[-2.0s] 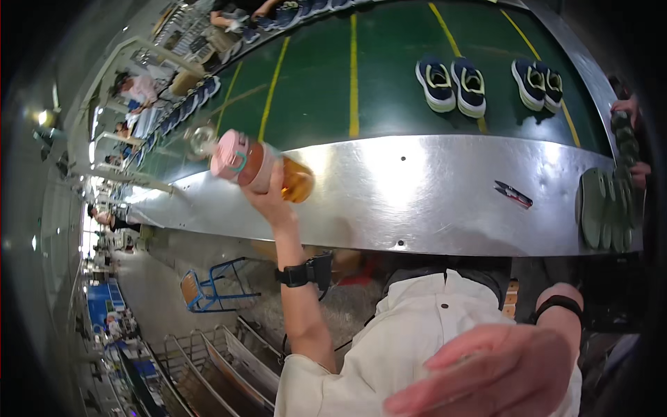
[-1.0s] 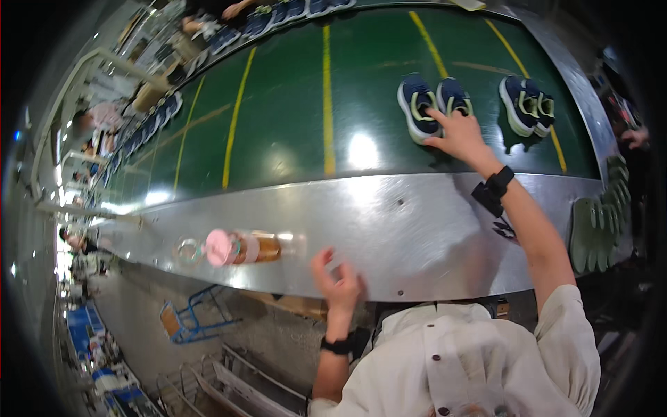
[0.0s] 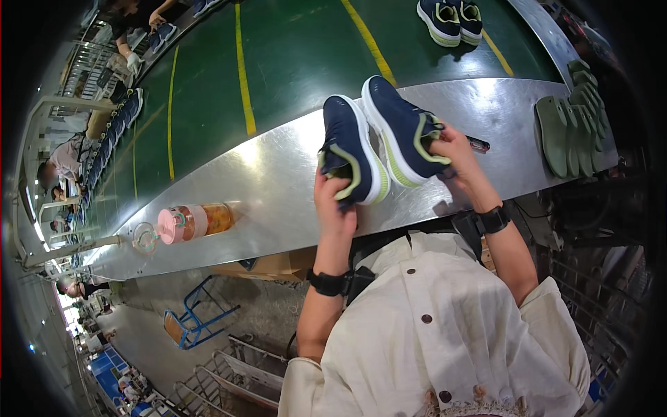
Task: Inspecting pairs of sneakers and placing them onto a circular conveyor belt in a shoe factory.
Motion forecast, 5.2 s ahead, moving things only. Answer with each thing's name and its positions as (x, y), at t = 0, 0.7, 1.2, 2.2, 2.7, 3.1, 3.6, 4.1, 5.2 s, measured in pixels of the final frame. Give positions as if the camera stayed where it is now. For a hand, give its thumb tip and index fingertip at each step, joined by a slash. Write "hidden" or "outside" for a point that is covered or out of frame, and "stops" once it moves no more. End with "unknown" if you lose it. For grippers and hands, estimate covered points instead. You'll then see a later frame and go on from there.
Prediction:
pair of navy sneakers: (379, 144) (397, 152) (386, 130) (362, 116) outside outside outside outside hidden
pair of navy sneakers: (450, 21) (450, 21) (450, 21) (450, 21) (450, 21) (450, 21) (409, 20) (410, 42) (384, 133)
left hand: (346, 182)/(334, 153) (347, 210)/(353, 174) (376, 186)/(330, 143) (336, 175)/(333, 162) (350, 187)/(348, 176) (359, 189)/(356, 176) (353, 176)/(352, 167) (329, 171)/(324, 164) (327, 178)/(348, 148)
right hand: (427, 146)/(419, 126) (447, 172)/(433, 160) (433, 156)/(442, 119) (386, 178)/(381, 149) outside unknown

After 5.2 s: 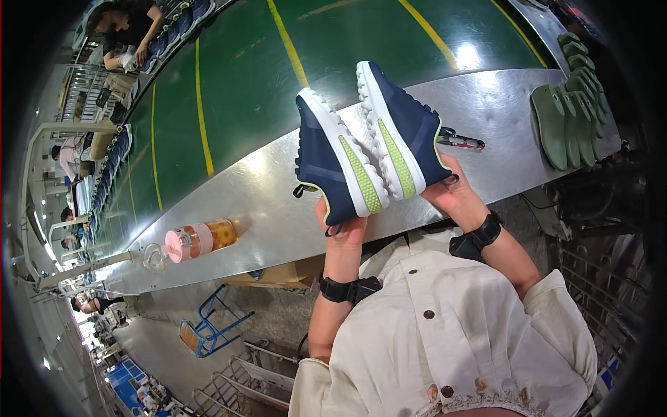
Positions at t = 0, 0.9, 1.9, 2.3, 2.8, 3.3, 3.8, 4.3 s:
pair of navy sneakers: (370, 146) (356, 138) (372, 159) stops
red and black thread snips: (461, 141) (461, 141) (454, 128) (420, 131) (403, 140) (402, 139) (402, 140) (450, 135)
left hand: (322, 192)/(339, 161) (355, 186)/(298, 158) (371, 149)/(370, 146) (377, 148)/(374, 145) (378, 149)/(375, 147) unknown
right hand: (430, 148)/(413, 137) (410, 168)/(412, 121) (459, 132)/(459, 122) (412, 138)/(416, 131) (403, 143)/(412, 140) (402, 141)/(410, 140) (403, 144)/(408, 140) (451, 132)/(456, 123)

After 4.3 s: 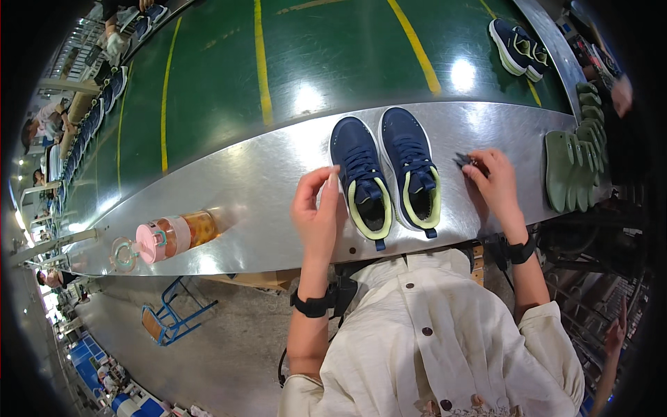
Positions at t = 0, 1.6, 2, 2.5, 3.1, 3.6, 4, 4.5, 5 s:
pair of navy sneakers: (386, 174) outside outside outside outside hidden hidden hidden hidden
pair of navy sneakers: (518, 49) (518, 49) (517, 44) (519, 51) (451, 142) (402, 157) (400, 161) (402, 166) (406, 171)
red and black thread snips: (467, 162) (475, 177) stops
left hand: (335, 179)/(335, 170) (312, 208)/(314, 211) (315, 197)/(319, 205) (323, 192)/(319, 189) (367, 166)/(340, 145) (371, 181)/(338, 160) (384, 210)/(339, 168) (341, 207)/(340, 178) (337, 217)/(350, 191)
right hand: (469, 159)/(475, 151) outside (484, 64)/(490, 56) (484, 57)/(491, 50) (396, 199)/(404, 180) (431, 184)/(443, 151) (430, 201)/(444, 159) (455, 182)/(447, 156) (455, 187)/(438, 168)

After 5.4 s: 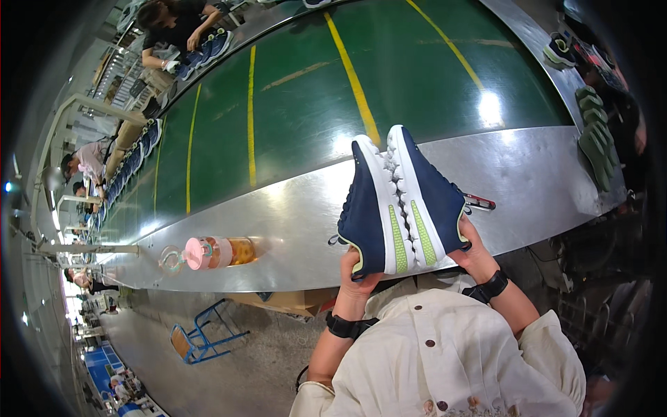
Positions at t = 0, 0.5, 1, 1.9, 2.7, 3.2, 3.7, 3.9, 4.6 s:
pair of navy sneakers: (399, 203) (375, 195) (358, 195) (368, 197) (383, 99) (385, 23) stops
red and black thread snips: (478, 201) (478, 201) (478, 201) (478, 201) (478, 201) (478, 201) (478, 201) (471, 204) (450, 210)
left hand: (351, 248)/(370, 231) (348, 211)/(340, 197) outside unknown
right hand: (454, 221)/(442, 206) (431, 190)/(428, 165) (395, 243)/(380, 208) (393, 237)/(381, 209) (398, 82)/(395, 83) outside (389, 97)/(383, 94) (424, 179)/(417, 172) (452, 225)/(444, 212)

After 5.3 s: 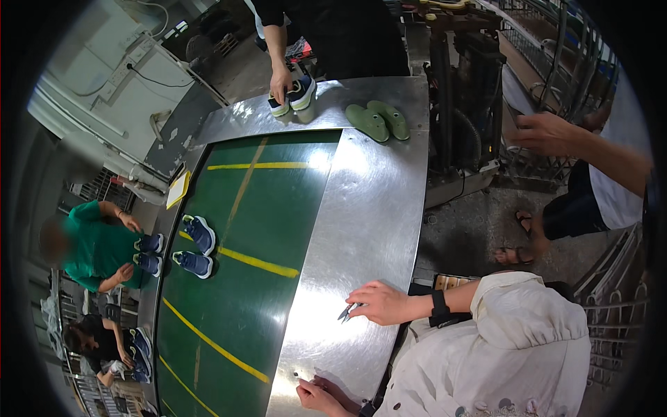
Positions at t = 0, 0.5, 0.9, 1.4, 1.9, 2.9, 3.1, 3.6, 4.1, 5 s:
pair of navy sneakers: (292, 96) (292, 96) (292, 96) (290, 172) (267, 312) (303, 359) (306, 359) (290, 365) (317, 359) (325, 353)
red and black thread snips: (349, 311) (351, 310) (334, 276) hidden hidden hidden hidden (334, 311) (347, 327) (331, 326)
left hand: (297, 380)/(313, 387) (306, 377)/(313, 380) (310, 376)/(317, 388) (311, 374)/(319, 386) (312, 366)/(311, 373) (321, 387)/(315, 371) (328, 384)/(317, 373) (320, 386)/(288, 389) (334, 375)/(308, 375) (336, 355)/(326, 358)
right hand: (366, 312)/(352, 315) (365, 310)/(351, 313) (340, 275)/(331, 270) (304, 193)/(299, 179) (320, 306)/(308, 292) (333, 311)/(326, 318) (336, 311)/(325, 322) (330, 328)/(309, 311) (351, 337)/(332, 320) (331, 337)/(331, 329)

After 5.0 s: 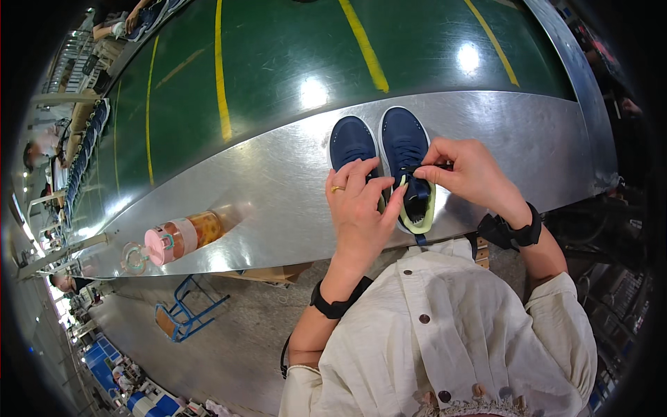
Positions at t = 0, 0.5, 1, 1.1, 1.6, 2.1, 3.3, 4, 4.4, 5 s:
pair of navy sneakers: (381, 169) (381, 169) (381, 169) (381, 169) (381, 169) (381, 171) outside stops
red and black thread snips: (438, 167) (437, 165) (473, 157) (471, 159) (470, 175) (470, 175) (470, 175) (464, 170) (466, 166) (462, 164)
left hand: (398, 190)/(390, 182) (400, 190)/(391, 183) (410, 284)/(407, 279) (415, 383)/(419, 372) outside outside (324, 203)/(321, 196) (251, 232)/(231, 230) (264, 216)/(234, 218) (295, 192)/(265, 184)
right hand: (423, 173)/(431, 168) (422, 170)/(437, 167) (470, 162)/(477, 153) (469, 161)/(475, 148) (436, 208)/(430, 193) (397, 228)/(389, 198) (363, 47)/(352, 38) (431, 169)/(425, 156) (432, 163)/(426, 151) (426, 160)/(420, 148)

